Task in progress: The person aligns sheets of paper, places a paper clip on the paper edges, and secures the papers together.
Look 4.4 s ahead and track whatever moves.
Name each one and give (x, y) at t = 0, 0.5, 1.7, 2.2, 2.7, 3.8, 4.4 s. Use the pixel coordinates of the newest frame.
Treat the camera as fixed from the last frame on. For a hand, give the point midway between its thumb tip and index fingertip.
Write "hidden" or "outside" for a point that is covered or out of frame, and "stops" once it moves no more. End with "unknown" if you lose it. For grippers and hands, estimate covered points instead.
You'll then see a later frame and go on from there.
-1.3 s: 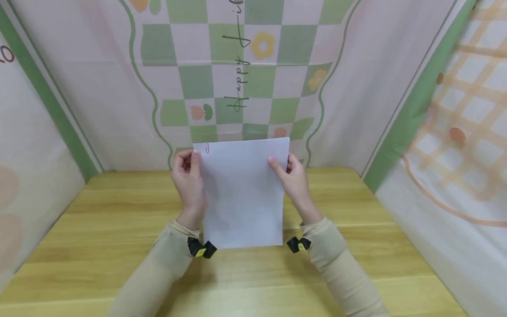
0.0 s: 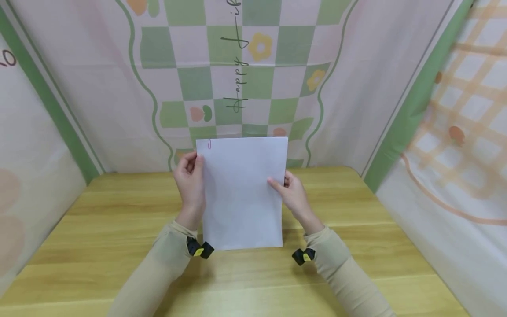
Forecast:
white paper stack with paper clip: (242, 193) (242, 192) (242, 191) (242, 194) (241, 199) (236, 209) (235, 210)
left hand: (212, 155) (215, 170) (219, 181) (219, 180) (222, 184) (218, 199) (215, 203)
right hand: (280, 175) (280, 173) (283, 179) (282, 182) (279, 187) (275, 198) (277, 200)

